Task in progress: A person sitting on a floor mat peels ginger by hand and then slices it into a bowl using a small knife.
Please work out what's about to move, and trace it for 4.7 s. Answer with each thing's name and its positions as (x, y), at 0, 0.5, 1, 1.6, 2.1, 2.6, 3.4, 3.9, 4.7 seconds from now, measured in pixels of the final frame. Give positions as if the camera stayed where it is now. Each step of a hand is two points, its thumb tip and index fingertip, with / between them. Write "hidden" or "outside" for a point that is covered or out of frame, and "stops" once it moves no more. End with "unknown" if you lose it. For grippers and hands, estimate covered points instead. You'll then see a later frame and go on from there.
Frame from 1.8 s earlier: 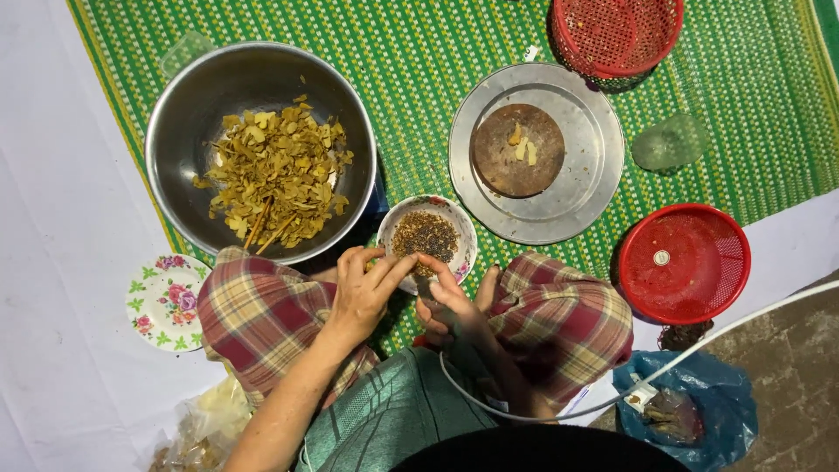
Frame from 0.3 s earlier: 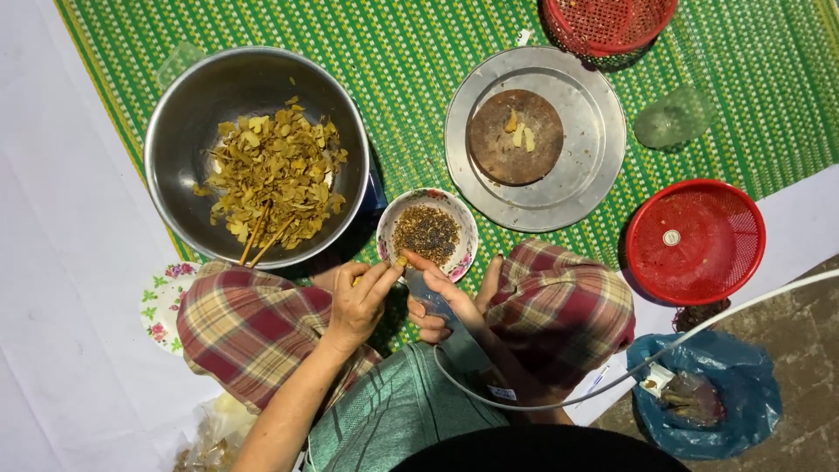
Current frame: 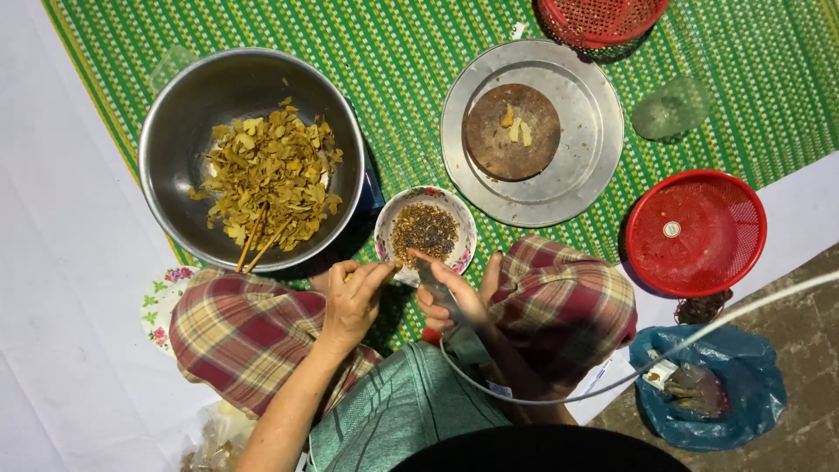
knobby ginger root: (395, 265) (386, 269) (374, 270) (372, 261) (377, 260) stops
small knife: (431, 283) (418, 278) (431, 275) (402, 280) (407, 281) (413, 278) (416, 282) (410, 283) (409, 284)
left hand: (378, 277)/(393, 263) (391, 285)/(380, 250) (400, 293)/(368, 239) (383, 282)/(358, 234) (368, 268)/(361, 236) (377, 267)/(368, 237) (385, 277)/(376, 246) (382, 273)/(358, 231) (388, 279)/(371, 243)
right hand: (436, 262)/(415, 251) (428, 274)/(415, 249) (437, 272)/(423, 257) (412, 288)/(397, 261) (421, 284)/(403, 264) (416, 287)/(408, 257) (425, 283)/(410, 268) (417, 284)/(409, 269) (415, 278)/(407, 246)

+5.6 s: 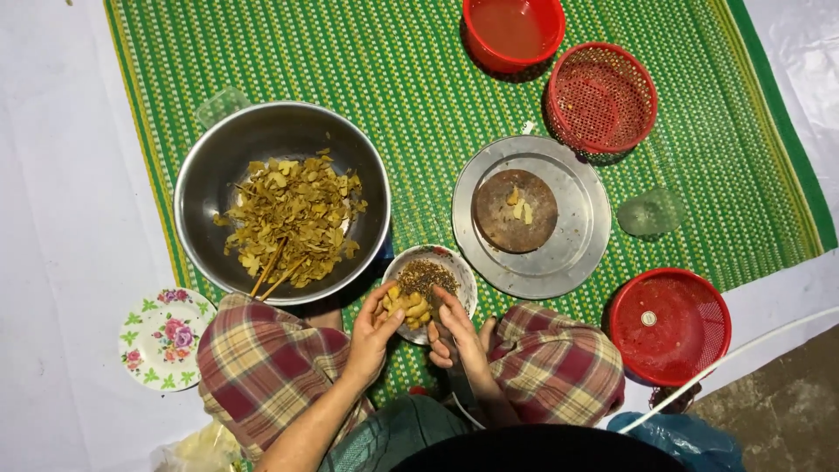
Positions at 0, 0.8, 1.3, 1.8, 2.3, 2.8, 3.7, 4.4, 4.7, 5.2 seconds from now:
knobby ginger root: (408, 305) (404, 312) (390, 323) (385, 329) (394, 327) (398, 327) (400, 333) (404, 306) stops
small knife: (442, 325) (434, 325) (426, 324) (427, 323) (424, 331) (415, 333) stops
left hand: (404, 312)/(393, 282) (409, 314)/(400, 283) (378, 299)/(396, 286) (381, 293)/(415, 296) (384, 296)/(408, 291) (391, 300)/(404, 288) (401, 305)/(416, 296) (407, 307)/(396, 276) stops
right hand: (449, 305)/(436, 289) (439, 321)/(427, 297) (436, 328)/(420, 305) (440, 329)/(422, 307) (434, 337)/(417, 313) (419, 342)/(417, 307) (406, 353)/(418, 312) (422, 344)/(423, 311) stops

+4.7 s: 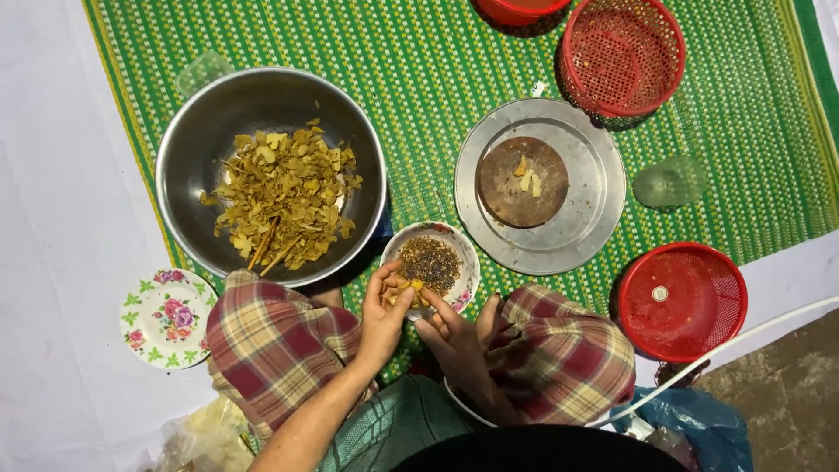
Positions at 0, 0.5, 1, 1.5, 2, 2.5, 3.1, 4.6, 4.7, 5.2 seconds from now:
knobby ginger root: (406, 291) (403, 291) (399, 291) (400, 292) (401, 291) (402, 290) (400, 294) (393, 288) (388, 286) (402, 283)
small knife: (419, 315) (417, 313) (415, 312) (420, 309) (420, 307) (417, 307) (419, 312) (444, 310) (444, 306) (449, 314)
left hand: (413, 294)/(399, 262) (409, 292)/(396, 263) (407, 288)/(391, 266) (410, 292)/(392, 268) (409, 289)/(391, 264) (407, 290)/(389, 259) (405, 297)/(391, 258) (394, 290)/(377, 264) (384, 284)/(367, 261) (386, 265)/(377, 247)
right hand: (421, 328)/(423, 295) (418, 327)/(421, 293) (417, 320)/(418, 293) (420, 314)/(418, 292) (416, 313)/(416, 292) (416, 312)/(415, 295) (424, 312)/(412, 295) (448, 283)/(436, 272) (452, 282)/(441, 270) (447, 289)/(447, 278)

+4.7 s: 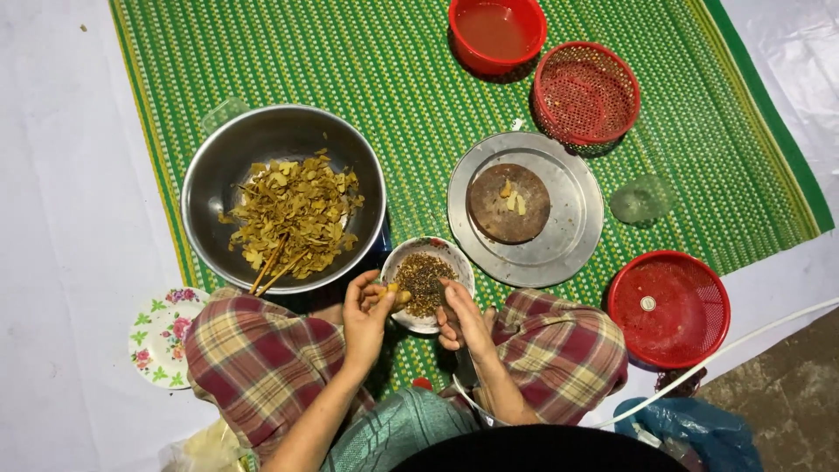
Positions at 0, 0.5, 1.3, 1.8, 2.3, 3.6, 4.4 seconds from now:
knobby ginger root: (395, 295) (408, 292) (410, 288) (403, 287) (440, 274) (414, 275) (417, 276)
small knife: (448, 312) (453, 319) (444, 333) (456, 324) (458, 306) (433, 302) (432, 302)
left hand: (392, 293)/(374, 273) (393, 275)/(383, 261) (385, 269)/(382, 257) (376, 265)/(382, 256) (419, 258)/(416, 252) (427, 269)/(398, 257) (426, 264)/(398, 252)
right hand: (454, 287)/(442, 279) (449, 294)/(449, 287) (441, 320)/(434, 287) (462, 306)/(451, 291) (470, 307)/(463, 286) (432, 314)/(443, 278) (434, 312)/(443, 281)

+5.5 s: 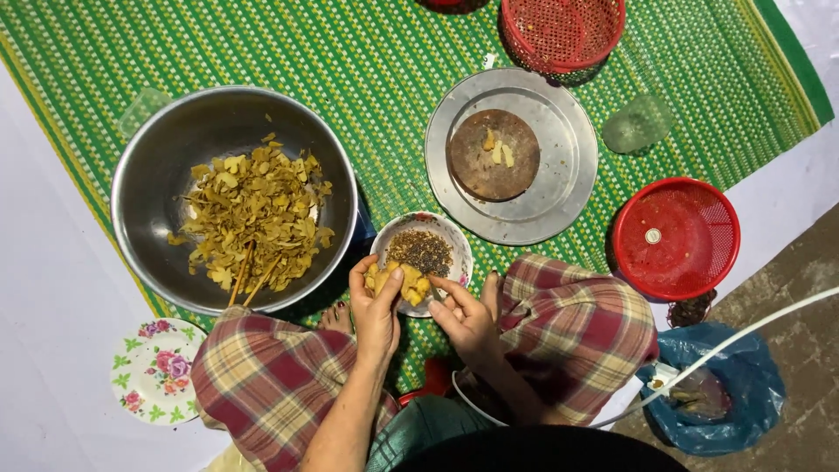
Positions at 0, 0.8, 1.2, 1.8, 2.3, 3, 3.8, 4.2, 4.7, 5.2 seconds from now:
small knife: (434, 298) (435, 297) (439, 298) (442, 297) (441, 301) (452, 297) (444, 298) (442, 298) (433, 302) (432, 302)
right hand: (434, 306)/(434, 284) (437, 305)/(433, 277) (447, 296)/(431, 275) (450, 296)/(435, 272) (447, 300)/(434, 273) (464, 290)/(446, 273) (458, 287)/(437, 275) (457, 285)/(434, 269) (447, 290)/(433, 265) (442, 296)/(428, 271)

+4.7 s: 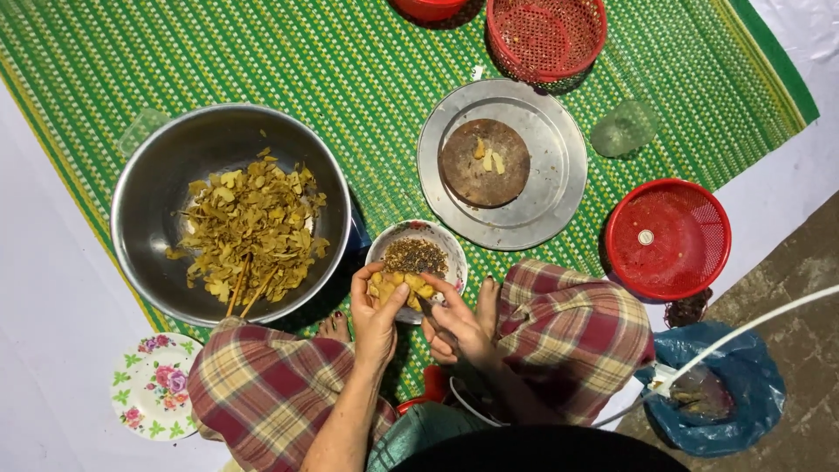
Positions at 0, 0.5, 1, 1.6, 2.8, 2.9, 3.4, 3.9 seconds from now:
small knife: (429, 311) (427, 311) (444, 307) (437, 309) (449, 303) (452, 300) (448, 301) (439, 303)
left hand: (405, 287)/(378, 266) (401, 285)/(374, 264) (395, 282)/(368, 262) (417, 292)/(402, 266) (401, 291)/(395, 269) (401, 290)/(395, 267) (406, 296)/(399, 269) (425, 307)/(414, 273)
right hand: (441, 298)/(427, 274) (437, 305)/(423, 280) (452, 291)/(436, 285) (444, 303)/(440, 267) (457, 292)/(440, 277) (461, 292)/(444, 276) (461, 294)/(442, 278) (452, 301)/(440, 272)

